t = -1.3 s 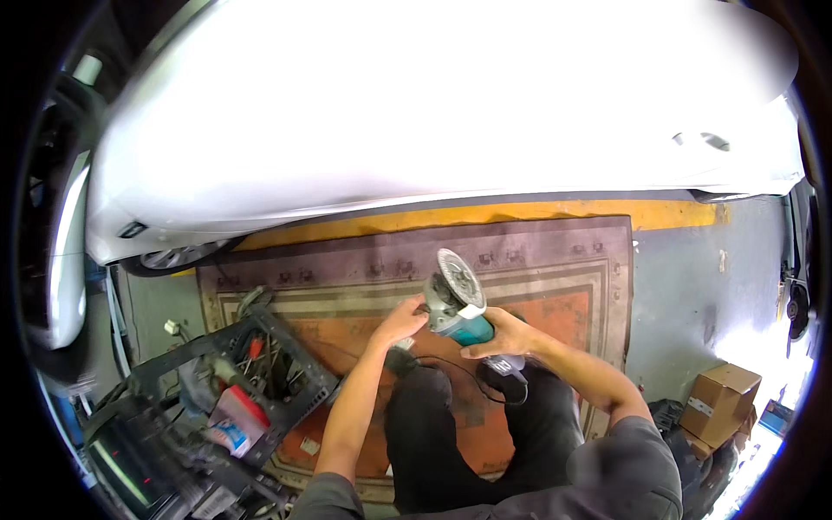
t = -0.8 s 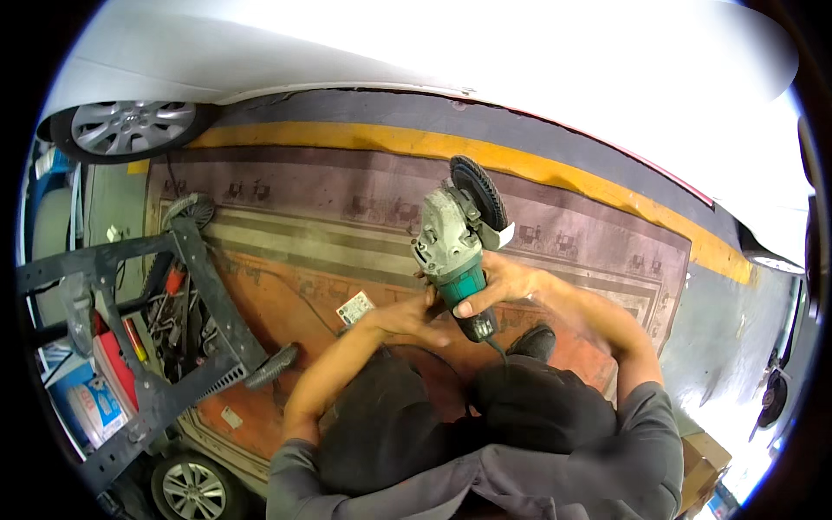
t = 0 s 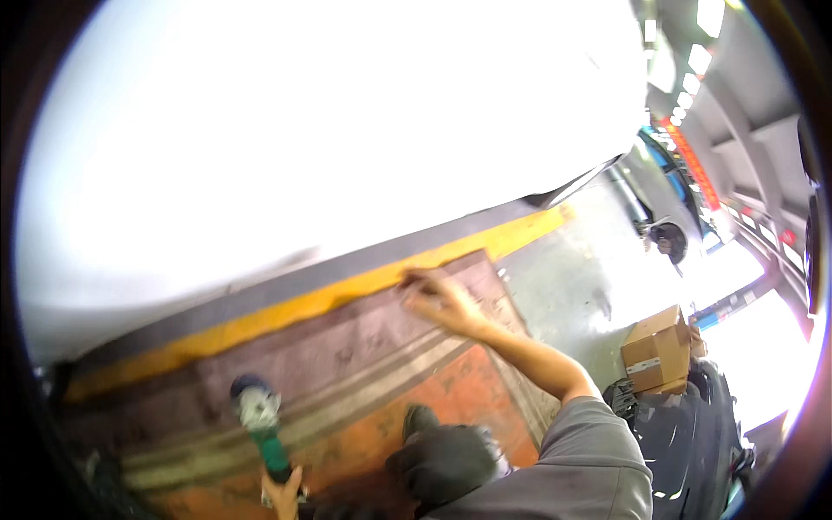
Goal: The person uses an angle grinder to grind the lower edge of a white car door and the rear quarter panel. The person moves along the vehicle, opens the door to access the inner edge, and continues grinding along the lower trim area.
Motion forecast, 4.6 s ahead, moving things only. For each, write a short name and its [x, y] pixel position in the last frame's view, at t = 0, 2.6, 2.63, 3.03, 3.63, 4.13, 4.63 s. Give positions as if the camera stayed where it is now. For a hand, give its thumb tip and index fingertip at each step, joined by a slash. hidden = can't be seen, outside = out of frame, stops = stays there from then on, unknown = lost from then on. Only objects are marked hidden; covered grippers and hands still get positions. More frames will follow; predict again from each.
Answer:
green angle grinder: [264, 426] [269, 477] [280, 475] [284, 465] [278, 441] [280, 434] [289, 425]
left hand: [298, 471]/[280, 460] outside/[284, 507] outside/[289, 504] [320, 506]/[292, 490] [279, 484]/[265, 479] [318, 478]/[280, 456] [322, 462]/[290, 445]
right hand: [409, 304]/[407, 271] [362, 493]/[355, 440] [348, 502]/[335, 453] [266, 481]/[269, 470] [257, 470]/[254, 452] [265, 456]/[263, 443] [271, 448]/[271, 438]

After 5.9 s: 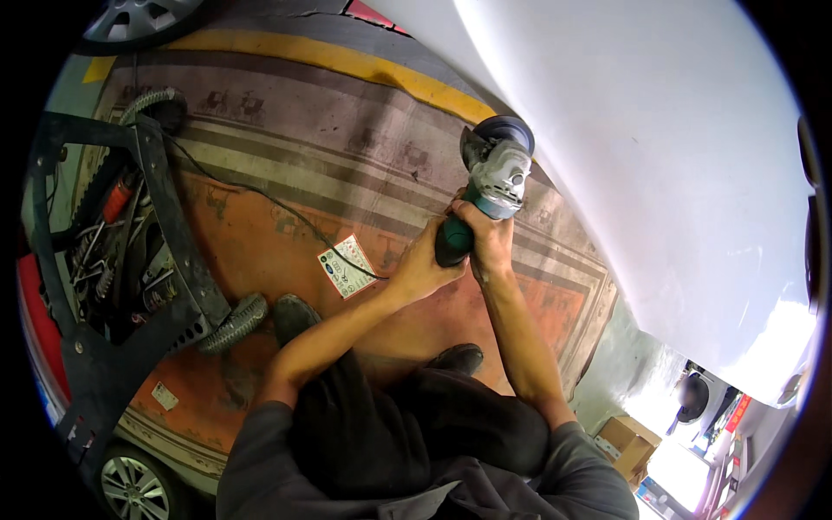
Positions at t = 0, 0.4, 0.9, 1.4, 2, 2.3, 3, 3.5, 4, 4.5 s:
left hand: [466, 262]/[448, 225] [468, 264]/[451, 226] [475, 273]/[460, 239] [491, 286]/[478, 235] [496, 287]/[492, 246] [502, 294]/[498, 251] [502, 283]/[495, 240] [510, 290]/[502, 242] stops
right hand: [456, 206]/[460, 196] [456, 202]/[458, 193] [457, 203]/[461, 201] [460, 198]/[476, 203] [458, 205]/[488, 204] [463, 210]/[492, 210] [456, 201]/[489, 200] [462, 207]/[493, 205] stops

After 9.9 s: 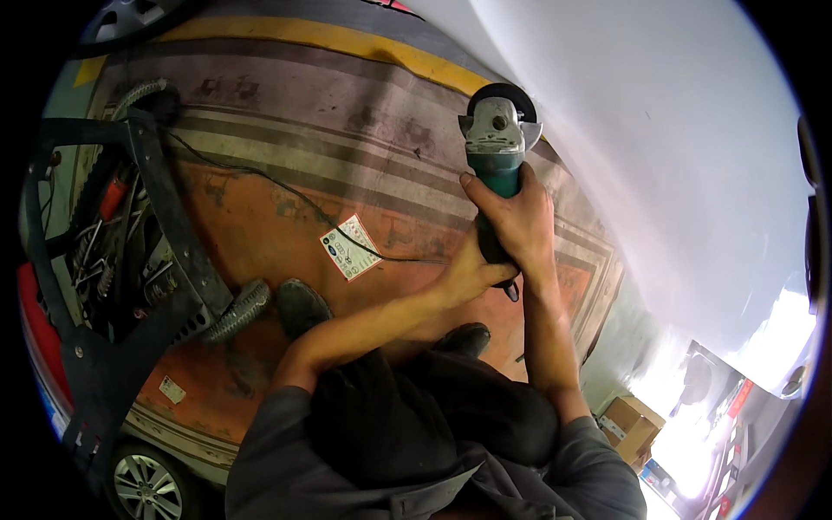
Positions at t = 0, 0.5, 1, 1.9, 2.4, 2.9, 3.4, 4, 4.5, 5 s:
green angle grinder: [497, 172] [493, 174] [495, 179] [495, 178] [498, 188] [505, 183] [505, 178] [499, 189] [505, 190] [491, 169]
left hand: [518, 270]/[510, 222] [518, 266]/[509, 223] [515, 266]/[506, 225] [513, 269]/[504, 229] [515, 272]/[507, 228] [519, 275]/[514, 238] [524, 277]/[516, 234] [519, 279]/[512, 236] [522, 278]/[513, 230] [517, 258]/[509, 209]

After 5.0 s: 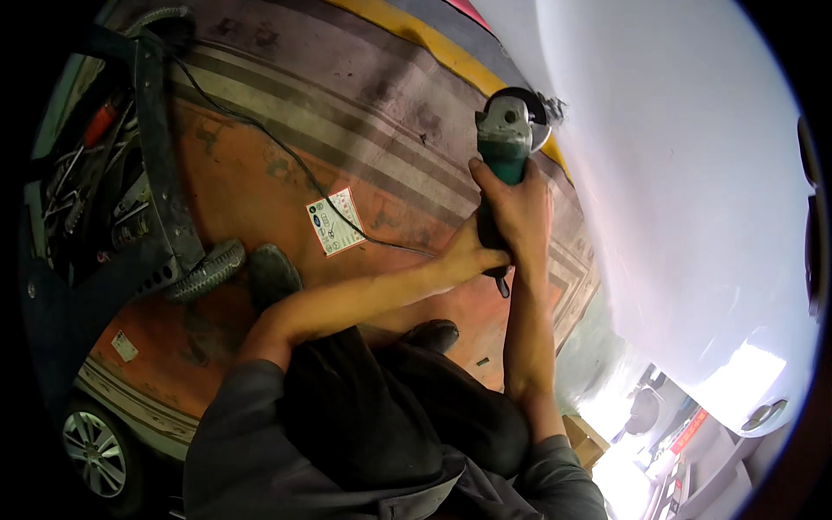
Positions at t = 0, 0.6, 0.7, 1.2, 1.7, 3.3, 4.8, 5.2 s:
left hand: [513, 260]/[510, 211] [516, 261]/[510, 210] [518, 267]/[512, 216] [515, 272]/[513, 223] [515, 271]/[513, 221] [517, 265]/[515, 220] [517, 273]/[515, 222] [520, 275]/[517, 223]

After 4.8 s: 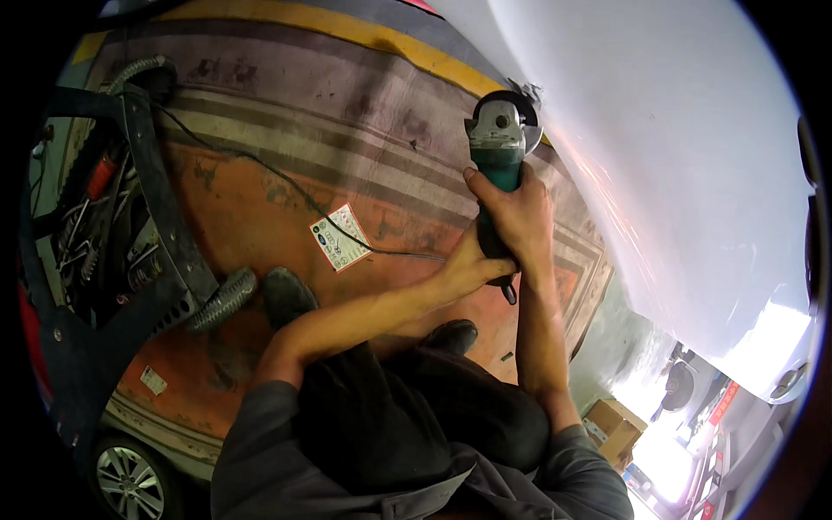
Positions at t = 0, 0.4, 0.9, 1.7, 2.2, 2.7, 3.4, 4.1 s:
green angle grinder: [498, 168] [501, 168] [503, 170] [512, 178] [509, 177] [499, 170] [495, 164] [490, 160]

